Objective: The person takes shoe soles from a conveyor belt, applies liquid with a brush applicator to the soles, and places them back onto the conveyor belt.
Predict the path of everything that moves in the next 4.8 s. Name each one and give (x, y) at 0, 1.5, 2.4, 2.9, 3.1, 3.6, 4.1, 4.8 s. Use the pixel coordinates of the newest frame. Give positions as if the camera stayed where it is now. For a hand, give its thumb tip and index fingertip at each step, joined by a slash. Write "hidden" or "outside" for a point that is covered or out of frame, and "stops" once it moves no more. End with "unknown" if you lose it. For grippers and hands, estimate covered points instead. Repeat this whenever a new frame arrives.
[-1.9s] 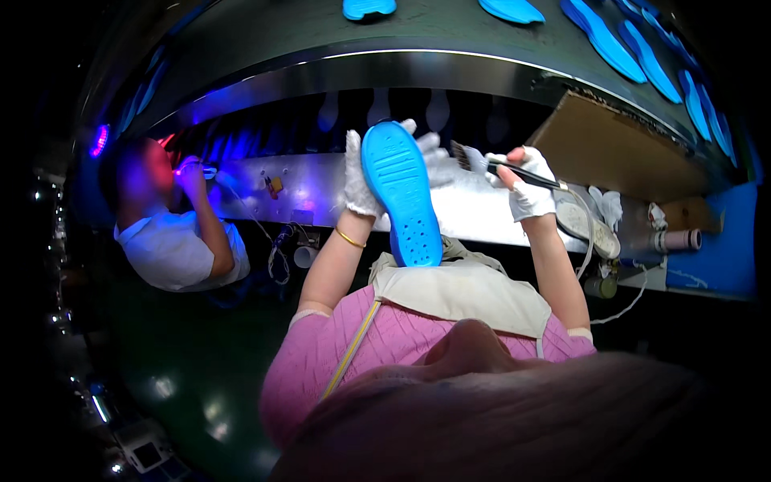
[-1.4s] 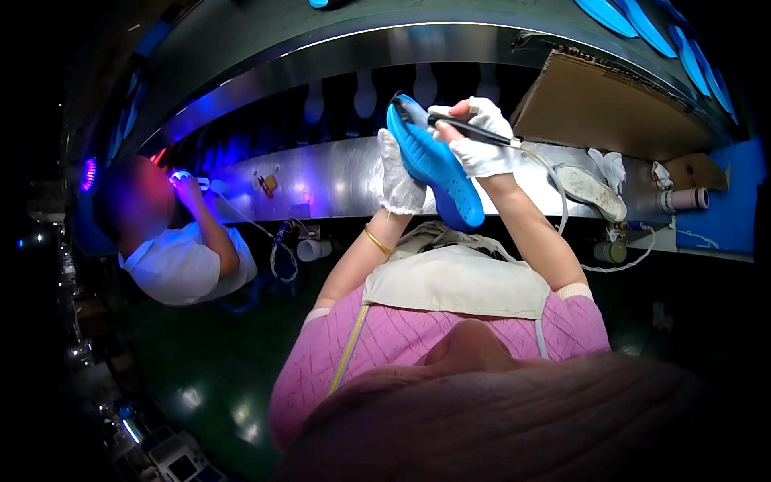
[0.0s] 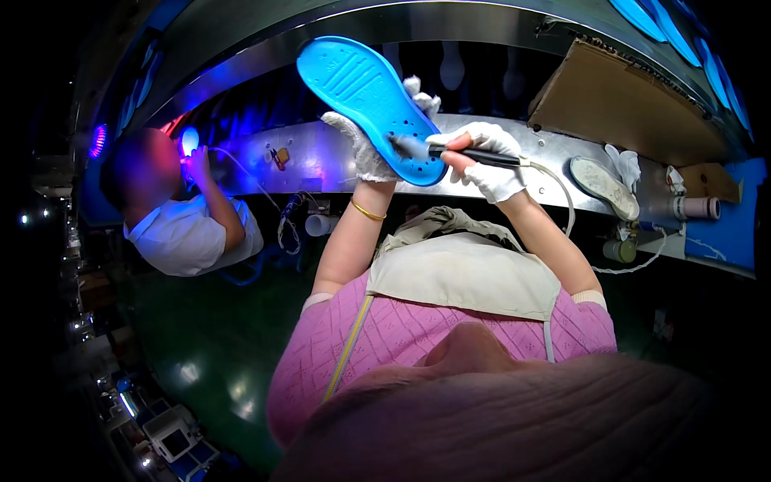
black-handled brush applicator with hose: (458, 153) (477, 148) (494, 123) (487, 129) (469, 162) (492, 123) (457, 152) (461, 157)
blue shoe sole: (373, 108) (438, 105) (404, 125) (441, 135) (433, 128) (424, 109) (398, 65) (398, 66)
left hand: (321, 121)/(402, 76) (440, 69)/(453, 85) (373, 95)/(415, 98) (390, 100)/(448, 96) (389, 97)/(449, 90) (362, 106)/(437, 84) (351, 94)/(414, 58) (344, 73)/(419, 49)
right hand: (444, 161)/(448, 152) (463, 165)/(464, 157) (482, 125)/(492, 117) (468, 128)/(479, 116) (450, 159)/(457, 148) (476, 124)/(481, 118) (444, 154)/(450, 149) (447, 170)/(451, 162)

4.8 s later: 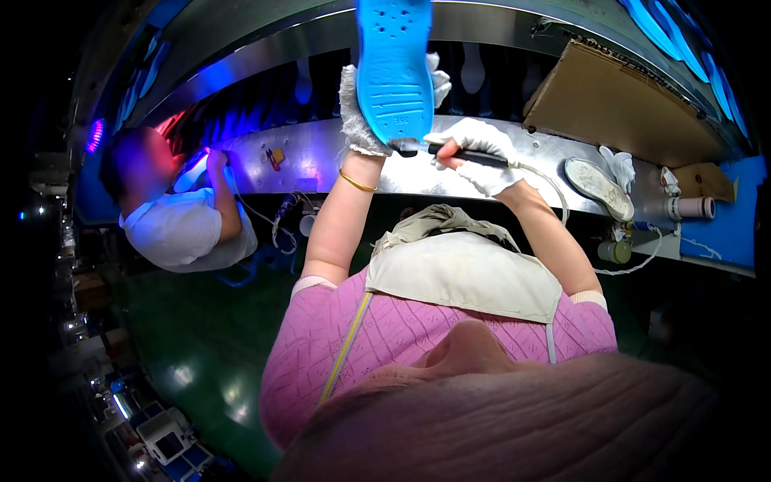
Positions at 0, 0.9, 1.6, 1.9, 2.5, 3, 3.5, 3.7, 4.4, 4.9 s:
black-handled brush applicator with hose: (455, 152) (481, 142) (519, 128) (450, 182) (473, 139) (454, 155) (494, 125) (467, 89) (497, 93) (519, 113)
blue shoe sole: (395, 63) (448, 110) (447, 109) (426, 95) (426, 111) (421, 123) (421, 111) (413, 98) outside outside
left hand: (343, 67)/(415, 46) (423, 74)/(439, 92) (414, 76)/(448, 99) (383, 93)/(441, 92) (380, 105)/(433, 102) (375, 119)/(424, 115) (385, 111)/(413, 94) (369, 97)/(414, 87) outside (180, 68)/(168, 68)
right hand: (442, 164)/(445, 156) (457, 162)/(461, 152) (498, 146)/(499, 133) (427, 190)/(431, 181) (455, 145)/(457, 139) (445, 158)/(446, 149) (486, 132)/(482, 121) (473, 105)/(462, 95) (486, 99)/(491, 92) (514, 115)/(523, 109)

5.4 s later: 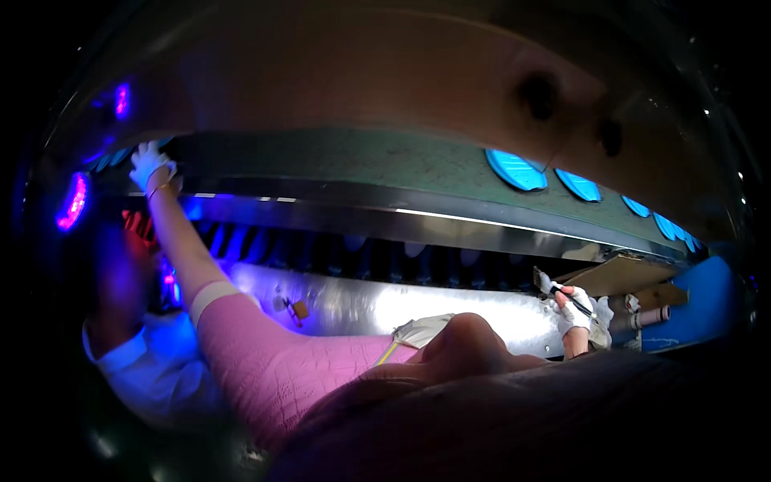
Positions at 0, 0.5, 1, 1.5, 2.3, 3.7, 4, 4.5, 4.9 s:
black-handled brush applicator with hose: (561, 293) (539, 290) (541, 298) (584, 315) (560, 343) (559, 364) (556, 356) (559, 360) (568, 336)
blue shoe sole: (161, 142) (191, 128) (357, 247) (522, 352) (534, 344) (538, 323) (556, 317) (541, 315) (537, 315)
left hand: (166, 164)/(158, 142) (191, 140)/(188, 132) (174, 232)/(241, 270) (507, 303)/(537, 304) (515, 313)/(535, 297) (502, 348)/(559, 300) (539, 343)/(560, 295) (559, 292)/(541, 294) (556, 288)/(538, 291)
right hand: (557, 295)/(565, 290) (532, 292)/(538, 288) (531, 301)/(536, 294) (579, 316)/(583, 308) (551, 347)/(560, 338) (559, 361)/(560, 352) (550, 364)/(559, 357) (553, 368)/(558, 363) (560, 348)/(565, 345)

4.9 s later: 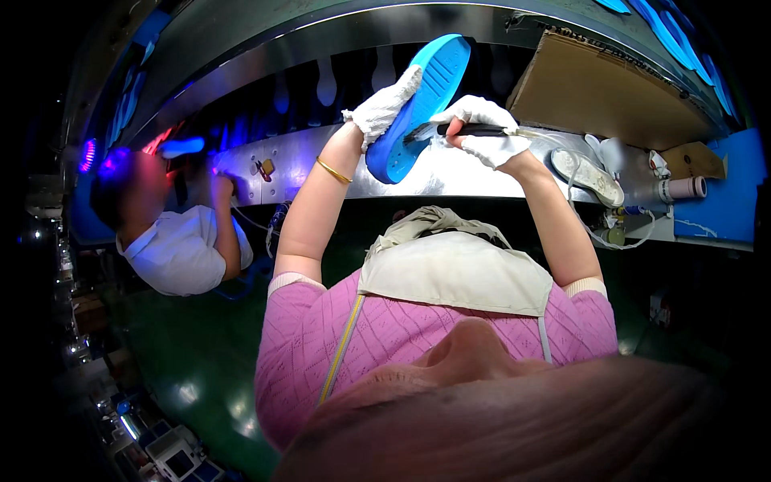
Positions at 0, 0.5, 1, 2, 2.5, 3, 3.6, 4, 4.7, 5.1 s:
black-handled brush applicator with hose: (458, 129) (477, 121) (463, 132) (474, 134) (464, 143) (441, 154) (433, 158) (454, 153) (540, 86) (495, 129)
blue shoe sole: (418, 110) (367, 120) (429, 139) (402, 110) (382, 84) (370, 78) (406, 78) (441, 116) (452, 121) (435, 111)
left hand: (416, 69)/(432, 89) (333, 89)/(392, 88) (387, 109)/(437, 106) (346, 115)/(418, 88) (332, 115)/(400, 72) (318, 104)/(385, 62) (352, 73)/(417, 69) (414, 83)/(435, 99) (421, 88)/(469, 110) (399, 91)/(442, 101)
right hand: (450, 146)/(453, 141) (463, 128)/(472, 118) (449, 127)/(458, 115) (464, 138)/(465, 133) (445, 150)/(445, 145) (434, 163)/(435, 155) (428, 168)/(433, 160) (449, 171)/(446, 161) (525, 82)/(527, 80) (487, 142)/(489, 133)

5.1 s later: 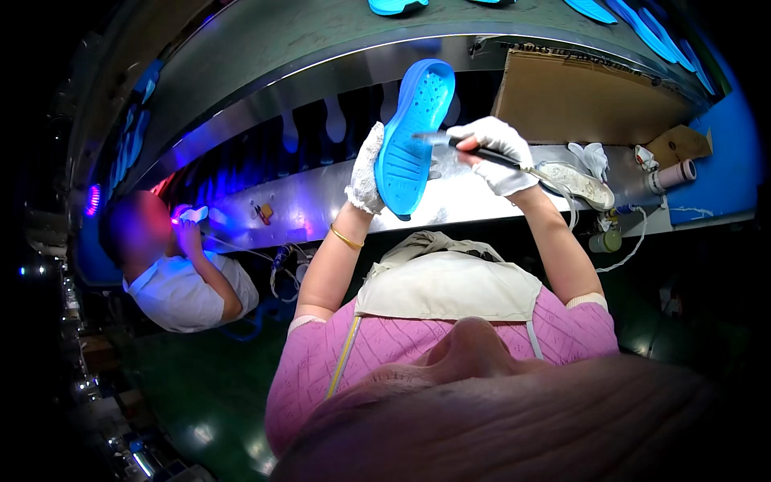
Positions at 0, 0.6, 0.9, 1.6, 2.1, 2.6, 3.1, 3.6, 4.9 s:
black-handled brush applicator with hose: (467, 147) (436, 182) (432, 162) (393, 96) (439, 119) (482, 130) (466, 126) (450, 122) (432, 119)
blue shoe sole: (413, 139) (392, 126) (386, 131) (380, 128) (309, 13) stops
blue shoe sole: hidden (138, 134) (138, 134) (138, 134) (138, 134) (138, 134) (138, 134) (144, 137) (408, 168)
left hand: (376, 124)/(418, 128) (349, 133)/(402, 123) (353, 144)/(382, 124) (329, 140)/(385, 121) (248, 34)/(259, 29) (176, 138)/(157, 133) (146, 161)/(132, 155) (152, 140)/(146, 137) (346, 145)/(391, 119)
right hand: (463, 161)/(462, 151) (433, 183)/(435, 175) (426, 168)/(428, 157) (398, 111)/(395, 103) (439, 129)/(443, 118) (480, 135)/(486, 128) (487, 122)/(493, 114) (445, 124)/(451, 116) (419, 123)/(427, 114)

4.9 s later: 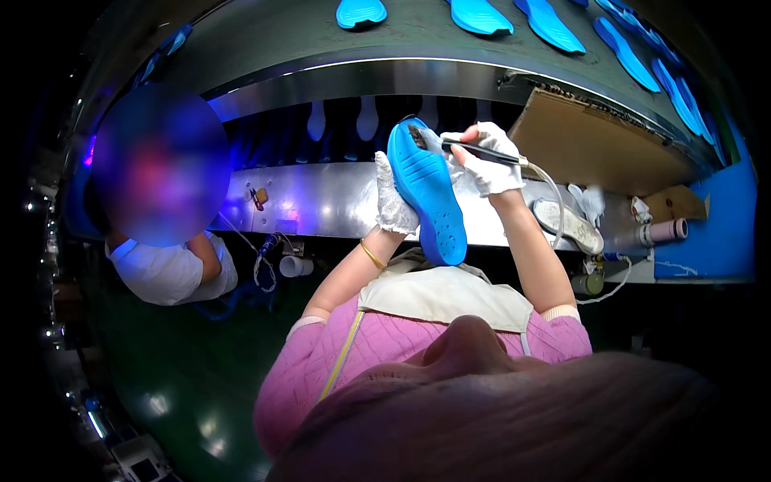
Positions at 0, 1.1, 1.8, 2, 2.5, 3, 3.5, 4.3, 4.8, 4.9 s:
black-handled brush applicator with hose: (465, 147) (453, 217) (443, 204) (439, 202) (445, 209) (434, 209) (441, 184) (471, 165) (441, 190) (438, 207)
blue shoe sole: (428, 190) (406, 203) (364, 151) (354, 148) (398, 142) (402, 155) (398, 160) (408, 184) (411, 183) (405, 184)
left hand: (370, 153)/(420, 137) (360, 173)/(414, 174) (319, 165)/(392, 123) (309, 169)/(390, 121) (357, 153)/(420, 132) (399, 124)/(413, 141) (390, 127)/(408, 142) (375, 160)/(410, 158) (370, 156)/(420, 151) (361, 161)/(416, 152)
right hand: (451, 149)/(461, 141) (439, 224)/(440, 217) (427, 210)/(430, 204) (432, 207)/(436, 198) (435, 224)/(437, 214) (427, 218)/(428, 212) (433, 200)/(434, 194) (453, 162)/(462, 155) (428, 195)/(431, 181) (424, 205)/(426, 190)

